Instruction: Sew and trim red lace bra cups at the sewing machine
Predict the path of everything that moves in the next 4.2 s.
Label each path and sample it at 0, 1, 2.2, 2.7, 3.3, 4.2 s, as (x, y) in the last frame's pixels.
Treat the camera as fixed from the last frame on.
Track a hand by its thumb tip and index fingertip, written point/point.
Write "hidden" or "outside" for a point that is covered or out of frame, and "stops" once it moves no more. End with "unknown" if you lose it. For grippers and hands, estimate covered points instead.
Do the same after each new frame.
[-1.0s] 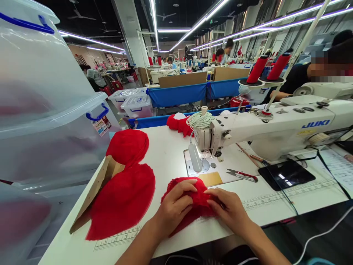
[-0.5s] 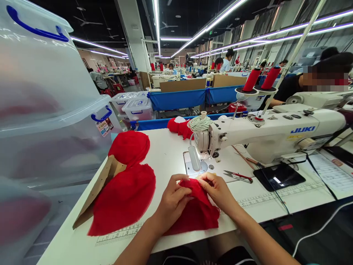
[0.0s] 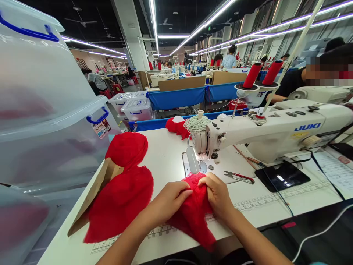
red lace cup pieces: (195, 208) (195, 202) (188, 201) (192, 198) outside (148, 221)
left hand: (191, 191)/(188, 201) (187, 177)/(187, 185) (190, 187)/(190, 175) (192, 200)/(190, 190) (114, 257)/(131, 247) (129, 197)/(137, 193)
right hand: (208, 185)/(201, 189) (204, 181)/(201, 169) (195, 194)/(187, 197) (200, 201)/(194, 201) (156, 258)/(145, 230) (168, 197)/(163, 185)

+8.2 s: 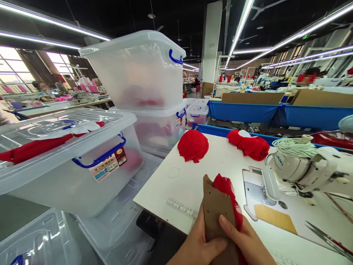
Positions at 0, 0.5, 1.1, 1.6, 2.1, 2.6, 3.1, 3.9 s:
red lace cup pieces: (228, 195) (220, 198) (177, 244) (132, 244) outside outside outside outside
brown cardboard template: (217, 219) (210, 225) (167, 255) outside outside outside outside outside
white rubber band: (174, 172) (182, 192) (146, 251) outside outside outside outside outside
clear lidded storage box with blue handles: (119, 217) (119, 217) (119, 217) (119, 217) (119, 217) (119, 217) (115, 206) (113, 203)
left hand: (227, 240)/(218, 198) (186, 186)/(187, 192) outside/(155, 242) outside outside/(96, 263) (116, 247)/(124, 229) (111, 243)/(122, 228) (110, 241)/(122, 224)
right hand: (222, 212)/(210, 203) (211, 213)/(205, 207) (188, 248)/(176, 219) outside outside outside outside outside

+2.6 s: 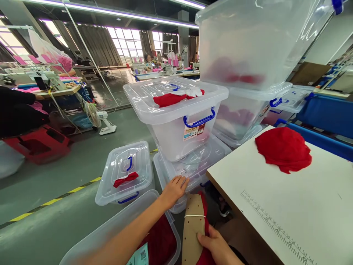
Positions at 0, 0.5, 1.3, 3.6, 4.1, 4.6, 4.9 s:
red lace cup pieces: (205, 228) (201, 222) (200, 223) (250, 174) (229, 95) (151, 139) (144, 165)
brown cardboard template: (194, 228) (191, 227) (190, 228) (236, 169) (221, 88) (142, 129) (137, 159)
white rubber band: (195, 216) (193, 218) (191, 221) (235, 158) (191, 140) (146, 122) (142, 152)
clear lidded storage box with blue handles: (178, 116) (178, 116) (178, 116) (181, 119) (172, 119) (52, 162) (74, 185)
clear lidded storage box with blue handles: (196, 163) (197, 163) (195, 160) (188, 148) stops
left hand: (183, 189)/(190, 181) (182, 184)/(189, 180) (182, 182)/(190, 177) (143, 91)/(144, 94) unknown
right hand: (196, 230)/(192, 224) (194, 236)/(188, 222) (193, 237)/(190, 223) (242, 167)/(236, 166) (227, 94)/(220, 91) (146, 133)/(140, 131) (137, 164)/(138, 161)

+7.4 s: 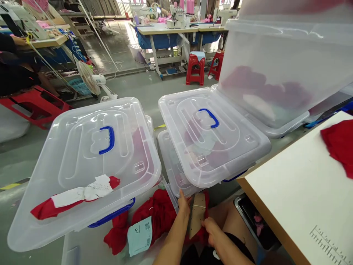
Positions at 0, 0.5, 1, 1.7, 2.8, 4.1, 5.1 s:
red lace fabric bundle: (76, 197) (76, 197) (76, 197) (76, 197) (81, 202) outside hidden
left hand: (191, 188)/(190, 188) (187, 188)/(187, 189) (185, 188)/(185, 188) (183, 182)/(186, 179) (62, 214)/(72, 205) unknown

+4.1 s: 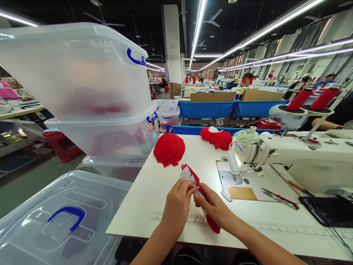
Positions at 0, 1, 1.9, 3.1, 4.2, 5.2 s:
red lace fabric bundle: (199, 193) (212, 205) (206, 190) (193, 181) (188, 183) (224, 195)
white fabric strip: (189, 177) (203, 198) hidden hidden (200, 153) (200, 153)
left hand: (191, 188)/(196, 192) (190, 186)/(193, 189) (198, 174)/(198, 172) (186, 171)/(181, 163) (189, 169)/(189, 167) (191, 165)/(193, 160)
right hand: (193, 195)/(193, 196) (226, 207)/(213, 204) (208, 179)/(204, 176) (189, 172)/(193, 172) (197, 165)/(195, 170) (249, 187)/(239, 184)

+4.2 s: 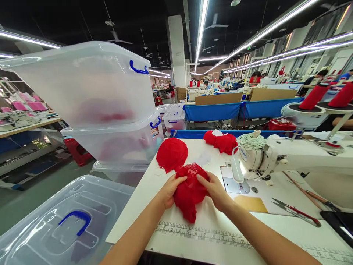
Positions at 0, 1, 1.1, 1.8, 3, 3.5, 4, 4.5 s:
red lace fabric bundle: (190, 190) (235, 204) (239, 209) (241, 227) (235, 210) (233, 210) (235, 214) (240, 217)
small red fabric pieces: hidden (186, 199) (181, 184) stops
left hand: (189, 177)/(190, 174) (191, 172)/(195, 166) (223, 190)/(226, 178) (225, 196)/(226, 194) (216, 185)/(211, 188) (217, 185)/(211, 185) (243, 190)/(234, 200) (234, 184)/(232, 193)
right hand: (197, 173)/(196, 177) (255, 198)/(245, 194) (257, 202)/(244, 198) (256, 206)/(251, 214) (253, 197)/(252, 201) (256, 204)/(252, 188) (254, 216)/(246, 200) (260, 194)/(259, 200)

